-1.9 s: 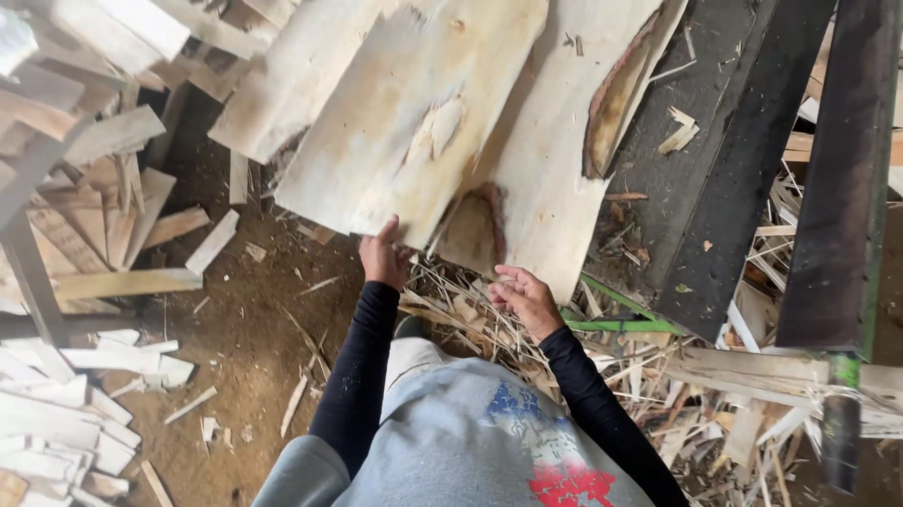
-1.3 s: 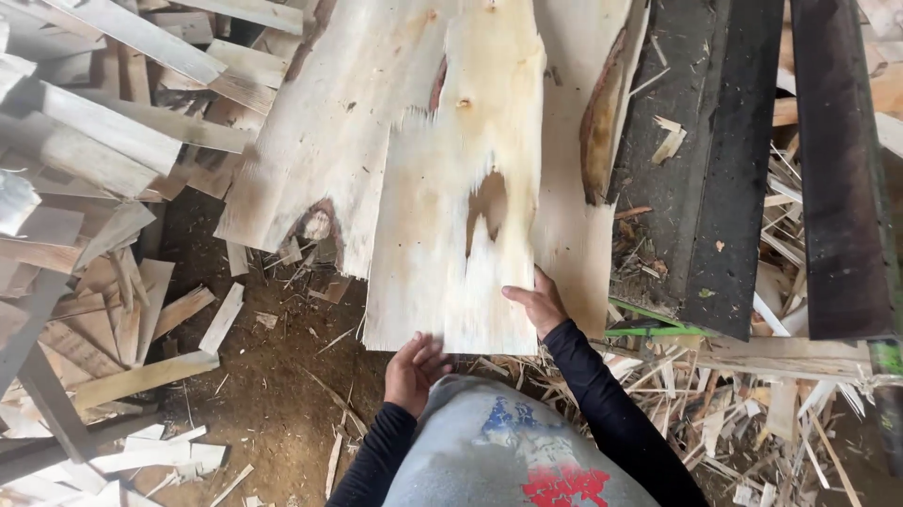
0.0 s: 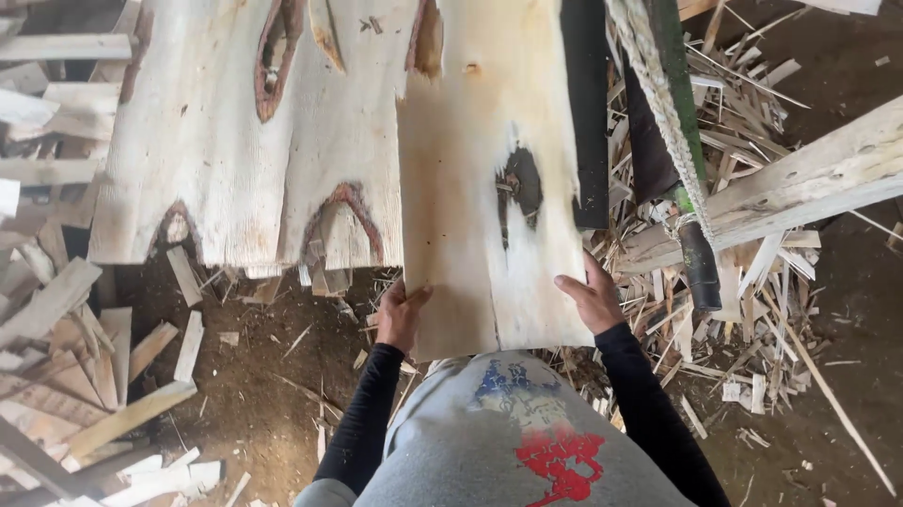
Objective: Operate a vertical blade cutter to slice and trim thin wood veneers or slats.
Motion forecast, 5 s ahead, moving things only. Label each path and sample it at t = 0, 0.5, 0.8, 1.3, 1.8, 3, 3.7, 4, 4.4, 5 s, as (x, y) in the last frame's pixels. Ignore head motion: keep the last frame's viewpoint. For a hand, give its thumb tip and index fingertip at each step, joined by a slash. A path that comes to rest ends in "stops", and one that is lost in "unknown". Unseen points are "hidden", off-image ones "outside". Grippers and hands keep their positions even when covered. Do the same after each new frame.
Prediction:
pale veneer sheet with yellow stains: (490, 176) (510, 202) (527, 199) (553, 152) (560, 128) (536, 144) (543, 109) (558, 82) (560, 145) (570, 144)
green cutter blade lever with black handle: (669, 120) (669, 120) (669, 120) (707, 104) (695, 98) (692, 88) (708, 76) (716, 68) (704, 72) (714, 69)
left hand: (428, 290)/(429, 278) (451, 264)/(455, 254) (470, 272)/(470, 252) (498, 222)/(496, 207) (509, 169)/(509, 149) (491, 198)/(491, 187) (507, 184)/(504, 165) (558, 199)/(552, 164) (545, 243)/(542, 211) (505, 245)/(510, 214)
right hand: (557, 277)/(571, 246) (563, 273)/(572, 270) (586, 272)/(591, 258) (706, 242)/(691, 215) (673, 252)/(687, 216) (679, 242)/(682, 224) (682, 247)/(687, 238) (686, 243)/(691, 234) (687, 247)/(690, 231) (613, 262)/(611, 266)

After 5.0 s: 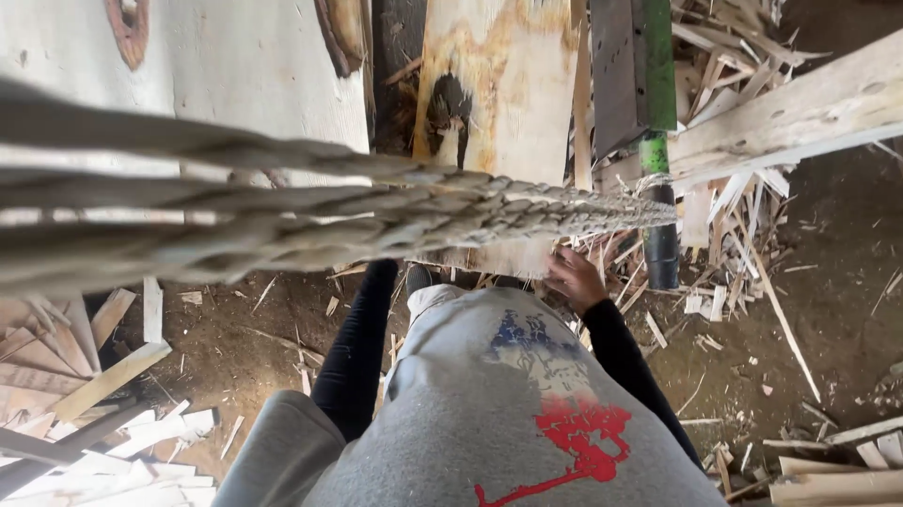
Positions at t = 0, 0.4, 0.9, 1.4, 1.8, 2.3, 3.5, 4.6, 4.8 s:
pale veneer sheet with yellow stains: (501, 127) (503, 157) (501, 154) (515, 125) (527, 112) (543, 115) (544, 80) (530, 90) (522, 194)
green cutter blade lever with black handle: (638, 82) (638, 82) (638, 82) (638, 82) (638, 82) (638, 82) outside (570, 48) (570, 9)
left hand: (427, 254)/(435, 214) (417, 244)/(436, 220) (415, 229)/(439, 217) (459, 157)/(434, 141) (470, 85)/(470, 80) (491, 93)/(482, 70) (515, 106)/(502, 60) (512, 105)/(505, 68) (508, 105)/(495, 64)
right hand: (553, 258)/(552, 259) (566, 267)/(565, 266) (562, 276)/(555, 268) (598, 293)/(586, 273) (597, 311)/(592, 291) (614, 305)/(619, 303) (598, 247)/(611, 211) (554, 271)/(566, 245) (569, 249)/(582, 225)

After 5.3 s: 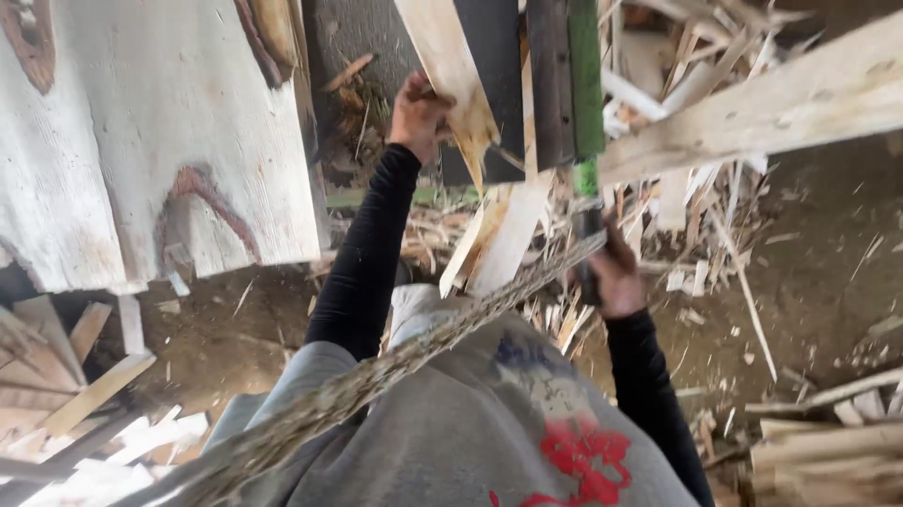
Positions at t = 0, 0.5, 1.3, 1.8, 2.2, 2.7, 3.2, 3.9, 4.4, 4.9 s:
green cutter blade lever with black handle: (569, 92) (575, 157) (575, 157) (575, 157) (575, 157) (594, 124) (605, 114) (550, 95) stops
long narrow veneer strip: (444, 56) (369, 114) (255, 126) (180, 120) (224, 129) (269, 123) (311, 89) (360, 45) (377, 107) (369, 119)
left hand: (450, 101)/(438, 79) (403, 160)/(391, 136) (341, 200)/(330, 178) (168, 125)/(137, 109) (297, 115)/(296, 105) (353, 111)/(347, 104) (418, 92)/(417, 90) (412, 102)/(411, 94) (335, 164)/(326, 148) (334, 136)/(329, 114)
right hand: (587, 246)/(583, 221) (468, 236)/(477, 227) (435, 292)/(458, 220) (510, 260)/(507, 246) (623, 267)/(608, 240) (593, 279)/(608, 237) (618, 283)/(628, 243) (556, 264)/(569, 241) (568, 272)/(577, 240) (563, 268)/(588, 237)

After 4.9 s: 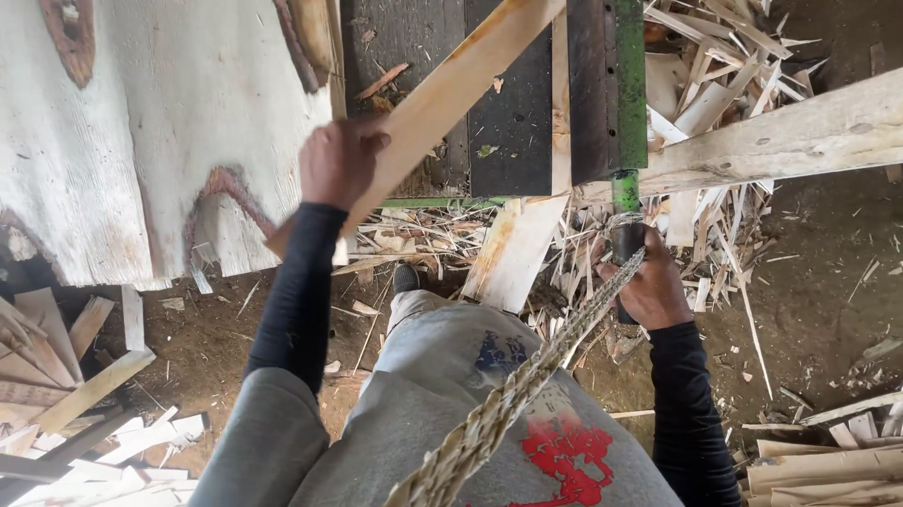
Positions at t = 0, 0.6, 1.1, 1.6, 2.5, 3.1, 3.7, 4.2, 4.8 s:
pale veneer sheet with yellow stains: (519, 242) (519, 242) (519, 242) (519, 242) (600, 218) outside hidden outside outside
green cutter blade lever with black handle: (612, 96) (674, 70) (599, 101) (636, 23) stops
long narrow veneer strip: (420, 120) (416, 67) (392, 55) (252, 73) stops
left hand: (387, 135)/(383, 114) (365, 61)/(368, 54) (352, 61)/(352, 56) (251, 138)/(201, 117) (374, 241)/(355, 220) (458, 207)/(446, 180) (727, 64)/(720, 47) (688, 64)/outside (467, 45)/outside
right hand: (599, 266)/(624, 237) (659, 256)/(672, 219) (586, 249)/(609, 228) (575, 252)/(589, 229) (573, 281)/(575, 270) (677, 258)/(684, 245) (873, 189)/(867, 131) (696, 175)/(680, 146) (682, 82)/(680, 29)

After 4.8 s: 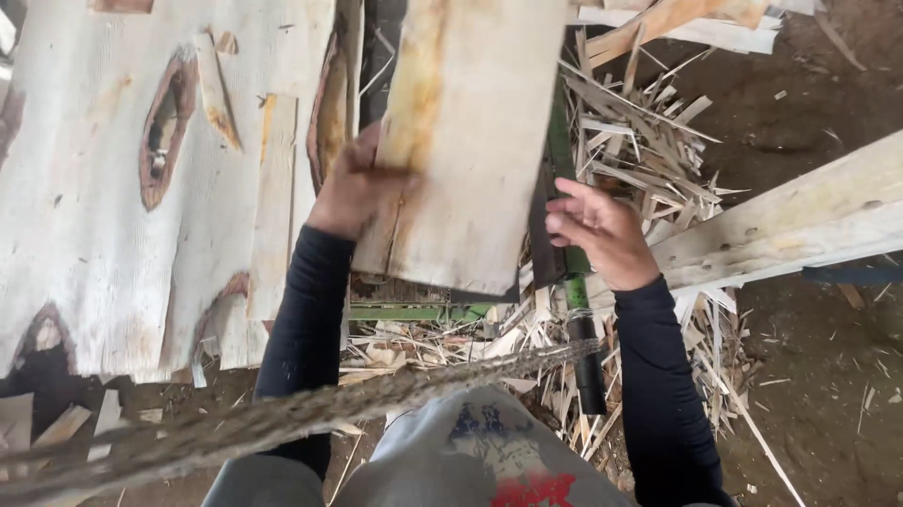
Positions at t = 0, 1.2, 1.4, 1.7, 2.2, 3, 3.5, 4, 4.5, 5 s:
pale veneer sheet with yellow stains: (459, 134) (422, 218) (445, 225) (456, 234) (454, 229) (443, 210) (454, 217) (444, 217) (453, 229) (452, 241)
jagged veneer scrap: hidden hidden hidden hidden hidden hidden (398, 212) (394, 197) (381, 183) (418, 177)
left hand: (416, 196)/(418, 165) (421, 292)/(420, 271) (449, 300)/(446, 284) (444, 298)/(436, 284) (426, 270)/(421, 248) (438, 216)/(441, 202) (431, 260)/(427, 265) (403, 234)/(380, 234) (371, 200)/(356, 199) (427, 310)/(409, 308)
right hand: (561, 220)/(560, 187) (599, 228)/(599, 215) (583, 292)/(582, 286) (507, 340)/(509, 323) (514, 337)/(512, 323) (510, 351)/(512, 347) (506, 320)/(509, 317) (494, 332)/(498, 319) (495, 333)/(498, 314) (488, 319)/(496, 297)

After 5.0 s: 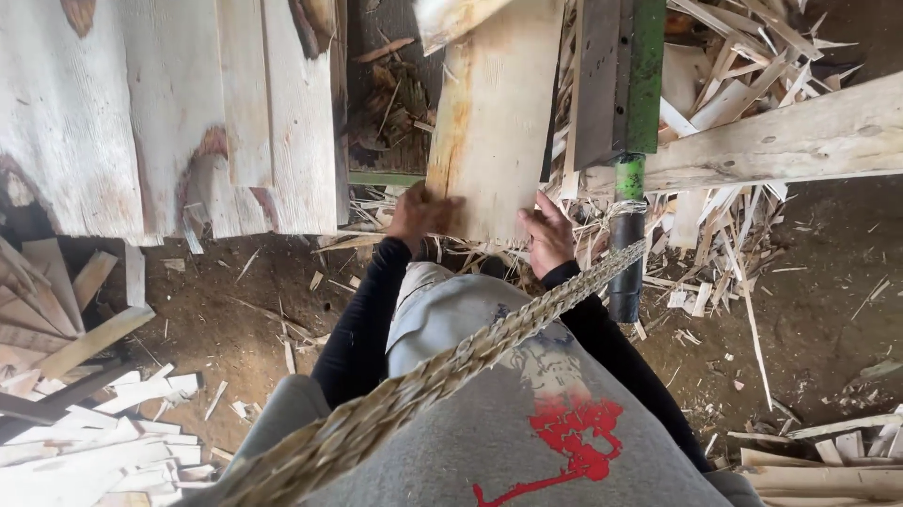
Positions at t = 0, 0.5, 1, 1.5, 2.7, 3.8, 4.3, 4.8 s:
pale veneer sheet with yellow stains: (497, 120) (500, 98) (498, 85) (505, 31) (523, 53) (484, 58) (492, 19) (490, 15)
green cutter blade lever with black handle: (624, 87) (624, 87) (624, 87) (624, 87) (610, 66) (603, 60) (616, 35) (626, 28)
jagged veneer scrap: (454, 17) outside outside (891, 14) hidden hidden hidden hidden
left hand: (452, 199)/(431, 193) (472, 76)/(444, 11) outside (626, 42)/outside (486, 101)/(467, 81) (452, 116)/(433, 102) (531, 138)/(499, 89) (524, 127)/(507, 85)
right hand: (520, 215)/(533, 189) (520, 225)/(529, 206) (521, 225)/(529, 205) (529, 220)/(536, 197) (590, 256)/(621, 197) (590, 253)/(614, 205) (584, 248)/(613, 214) (584, 247)/(613, 215)

